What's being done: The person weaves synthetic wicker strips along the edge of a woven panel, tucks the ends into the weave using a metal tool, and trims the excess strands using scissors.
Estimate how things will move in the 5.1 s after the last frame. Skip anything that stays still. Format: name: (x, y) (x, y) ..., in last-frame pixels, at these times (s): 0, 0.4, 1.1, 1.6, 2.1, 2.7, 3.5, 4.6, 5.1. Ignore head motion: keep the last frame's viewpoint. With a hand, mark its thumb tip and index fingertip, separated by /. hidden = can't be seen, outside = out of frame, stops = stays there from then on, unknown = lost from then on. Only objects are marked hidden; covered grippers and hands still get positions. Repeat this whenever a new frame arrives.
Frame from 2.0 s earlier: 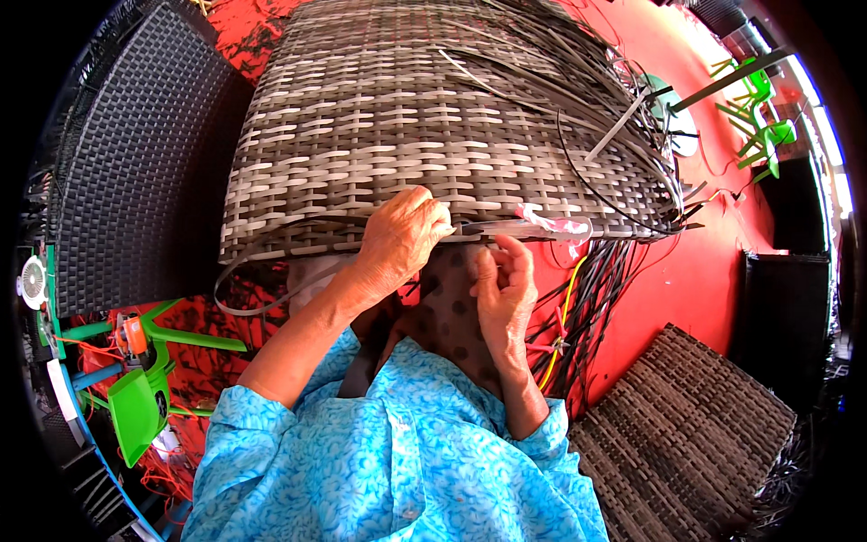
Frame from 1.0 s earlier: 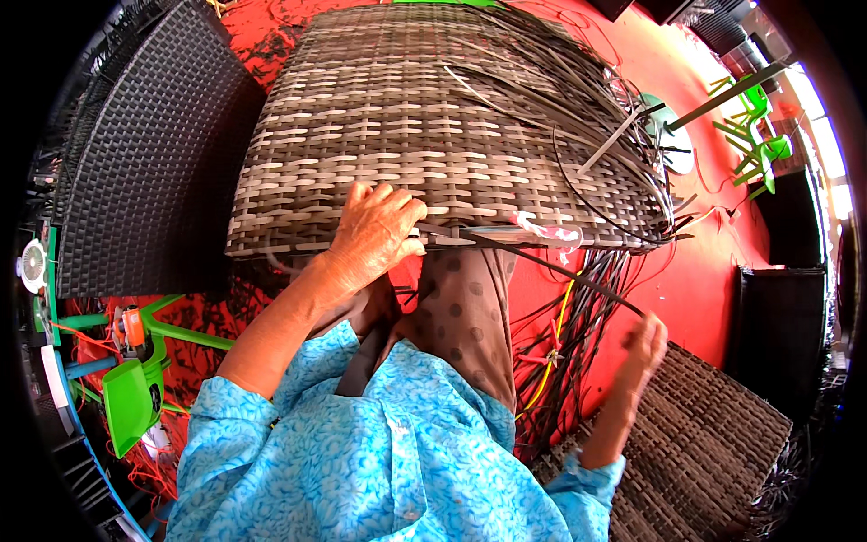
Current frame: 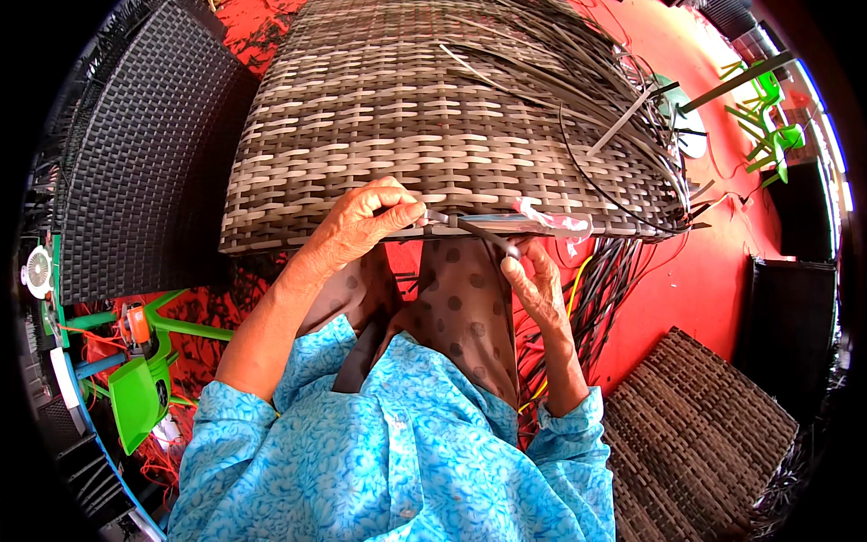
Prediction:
metal weaving tool with pink ribbon: (524, 224) (524, 224) (533, 227) (582, 264) (555, 271) (554, 273) (528, 336) (540, 280) (539, 272)
long gray-brown wicker strip: (490, 237) (528, 240) (502, 234) (502, 234) (510, 247) (535, 283) (496, 283) (505, 269) (501, 257)
left hand: (420, 208)/(418, 217) (414, 217)/(420, 207) (403, 217)/(426, 188) (388, 241)/(417, 194) (416, 256)/(425, 218) (425, 250)/(437, 225) (482, 227)/(463, 217) (468, 239)/(468, 233) (464, 238)/(471, 228)
right hand: (499, 260)/(503, 252) (569, 251)/(568, 257) (558, 236)/(561, 219) (573, 283)/(579, 274) (534, 286)/(541, 275) (539, 272)/(548, 269) (528, 348)/(527, 325) (560, 302)/(552, 269) (566, 299)/(558, 266)

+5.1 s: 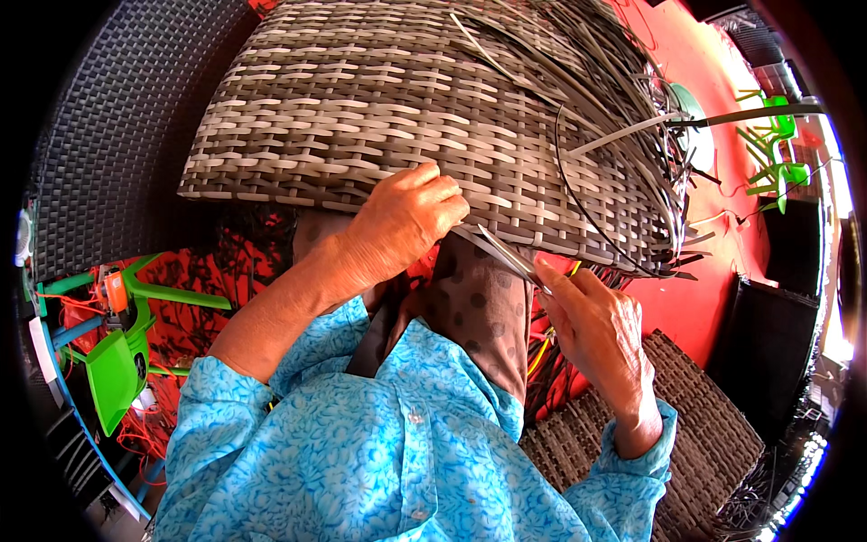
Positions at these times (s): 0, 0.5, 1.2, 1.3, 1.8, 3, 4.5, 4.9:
metal weaving tool with pink ribbon: (526, 268) (524, 264) (514, 253) (513, 243) (509, 231) (533, 237) stops
long gray-brown wicker strip: (485, 247) (489, 250) (493, 249) (494, 249) (496, 247) (496, 286) (310, 104) (317, 96)
left hand: (447, 218)/(455, 209) (444, 216)/(455, 202) (437, 216)/(453, 201) (439, 213)/(454, 200) (447, 199)/(454, 189) (353, 162)/(366, 141) (394, 262)/(424, 239) (398, 236)/(423, 218)
right hand: (551, 300)/(547, 262) (556, 294)/(552, 259) (545, 274)/(531, 240) (549, 268)/(531, 235) (538, 247)/(516, 223) (584, 371)/(579, 366) (505, 287)/(501, 287) (490, 301)/(486, 300)

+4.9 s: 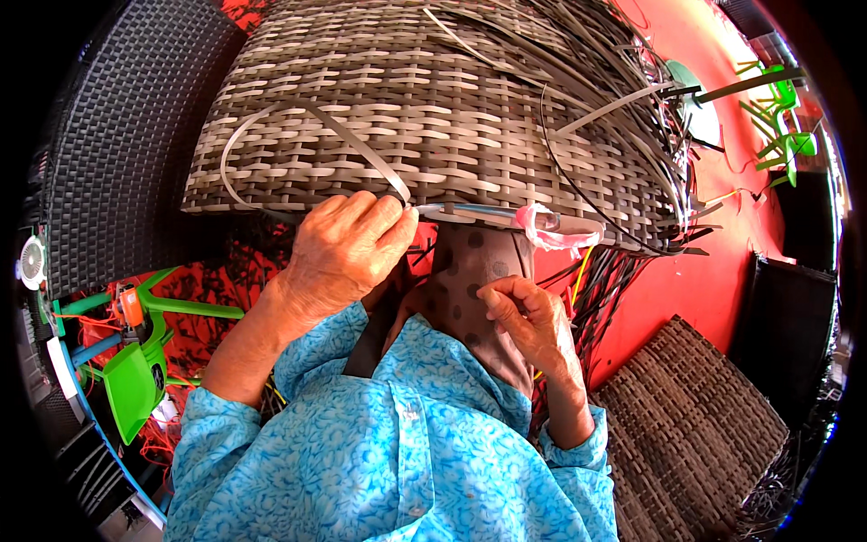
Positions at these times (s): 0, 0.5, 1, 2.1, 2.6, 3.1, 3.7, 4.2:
long gray-brown wicker strip: (291, 103) (303, 96) (327, 81) (325, 64) (313, 63) (294, 58) (337, 75) (569, 284)
left hand: (387, 230)/(409, 210) (407, 221)/(422, 206) (419, 212)/(440, 190) (411, 199)/(412, 199) (416, 200)/(414, 193) (430, 191)/(425, 187) (406, 214)/(397, 152) (390, 209)/(378, 136)
right hand: (487, 290)/(485, 290) (473, 280)/(471, 271) (467, 239)/(479, 205) (440, 219)/(452, 182) (430, 233)/(447, 196) (453, 222)/(467, 204) (546, 250)/(542, 258) (661, 395)/(665, 399)

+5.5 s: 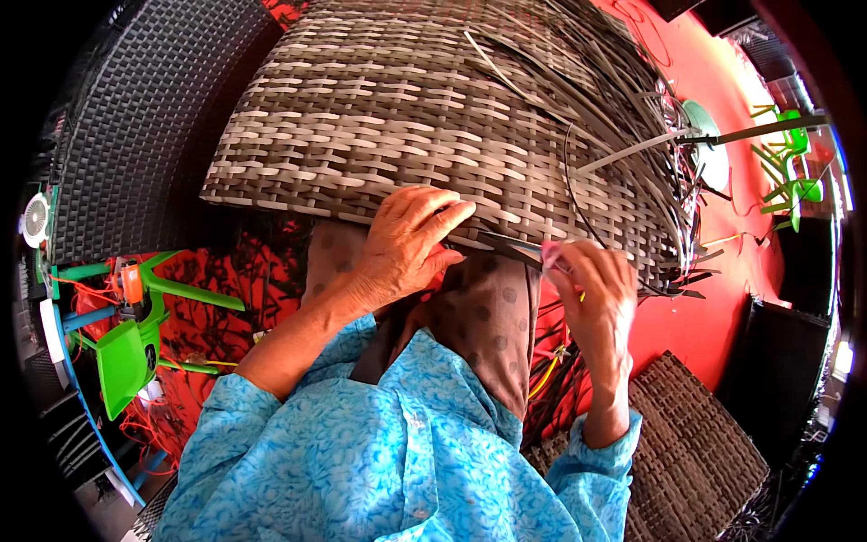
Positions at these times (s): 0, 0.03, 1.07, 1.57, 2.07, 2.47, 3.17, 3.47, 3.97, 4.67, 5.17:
metal weaving tool with pink ribbon: (542, 251) (537, 250) (604, 318) (426, 291) (474, 295) (469, 248) stops
large gray-brown woven panel with loose strands: (440, 133) (440, 133) (415, 116) (392, 113) (404, 111) (418, 114) (424, 118) (427, 113) (416, 110) (412, 99) (412, 100)
left hand: (458, 254)/(472, 206) (459, 254)/(474, 206) (352, 240)/(344, 194) (367, 243)/(372, 203) (383, 211)/(384, 174) (406, 204)/(402, 119) (488, 168)/(490, 115) (461, 151)/(458, 100) (471, 171)/(470, 110) (385, 125)/(376, 87) (462, 91)/(452, 69)
right hand: (562, 267)/(568, 241) (561, 266)/(566, 241) (595, 301)/(593, 293) (448, 261)/(432, 216) (434, 276)/(429, 249) (452, 213)/(431, 237) (446, 215)/(435, 254) (442, 219)/(433, 254) (455, 216)/(437, 251) (449, 215)/(450, 254) (449, 217)/(453, 257)

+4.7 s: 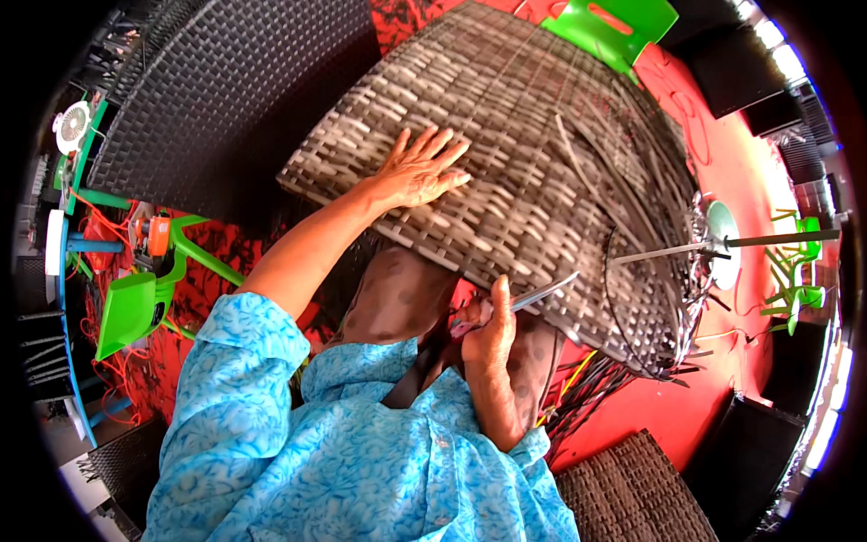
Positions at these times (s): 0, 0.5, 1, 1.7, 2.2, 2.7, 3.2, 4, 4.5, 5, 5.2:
metal weaving tool with pink ribbon: (519, 302) (516, 303) (520, 310) (522, 318) (526, 316) (520, 312) (520, 311) (514, 337) (580, 391) (579, 385) (574, 374)
long gray-brown wicker strip: hidden hidden hidden hidden hidden hidden hidden hidden (559, 329) (517, 313) (515, 312)
large gray-brown woven panel with loose strands: (501, 165) (496, 166) (503, 170) (496, 181) (494, 177) (489, 173) (487, 172) (483, 190) (505, 196) stops
left hand: (466, 177)/(463, 137) (541, 170)/(532, 141) (513, 139)/(505, 103) (404, 272)/(412, 214) (332, 234)/(331, 194) (364, 202)/(368, 195) (322, 180)/(322, 174) (307, 184)/(328, 187) (520, 327)/(535, 314) (515, 375)/(529, 368) (505, 384)/(526, 373)
right hand: (505, 275)/(495, 308) (503, 277)/(497, 311) (514, 282)/(494, 310) (517, 292)/(501, 326) (521, 293)/(505, 329) (516, 287)/(497, 316) (513, 288)/(490, 305) (504, 341)/(494, 324) (569, 394)/(568, 376) (578, 399)/(590, 379) (578, 392)/(585, 371)

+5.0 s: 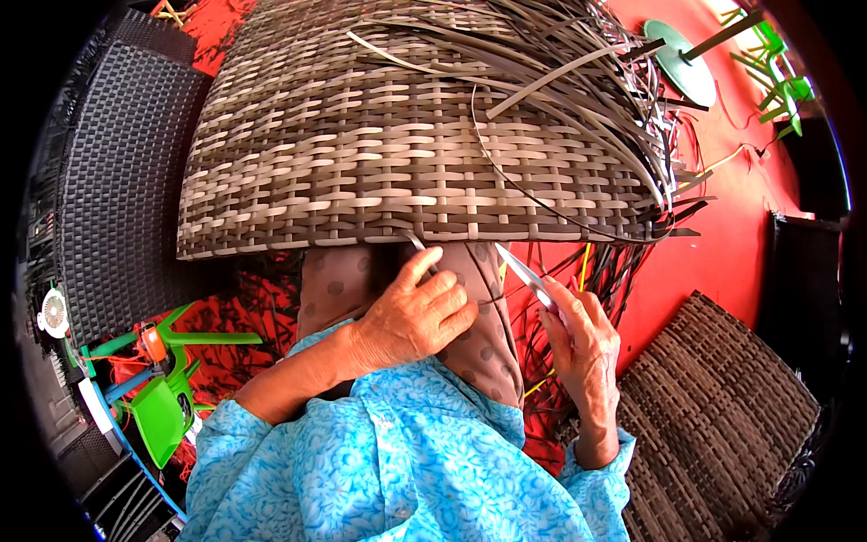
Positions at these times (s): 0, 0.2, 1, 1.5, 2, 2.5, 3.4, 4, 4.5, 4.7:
metal weaving tool with pink ribbon: (542, 294) (527, 283) (502, 266) (500, 261) (504, 255) (496, 243) (492, 241) (495, 244) (502, 232) (502, 225)
long gray-brown wicker strip: (417, 244) (420, 243) (430, 256) (458, 250) (463, 249) (467, 240) (467, 240) (468, 239) (472, 242) (468, 235)
left hand: (455, 314)/(464, 299) (453, 327)/(467, 306) (441, 345)/(458, 329) (431, 237)/(434, 222) (435, 225)/(435, 217) (434, 224)/(434, 218) (436, 219)/(437, 213) (439, 214)/(435, 214) stops
right hand: (551, 311)/(552, 280) (546, 303)/(538, 274) (538, 298)/(518, 263) (547, 302)/(521, 264) (554, 291)/(536, 249) (547, 272)/(529, 234) (535, 279)/(522, 236) (546, 286)/(524, 235) (547, 246)/(515, 223) (536, 238)/(516, 218)

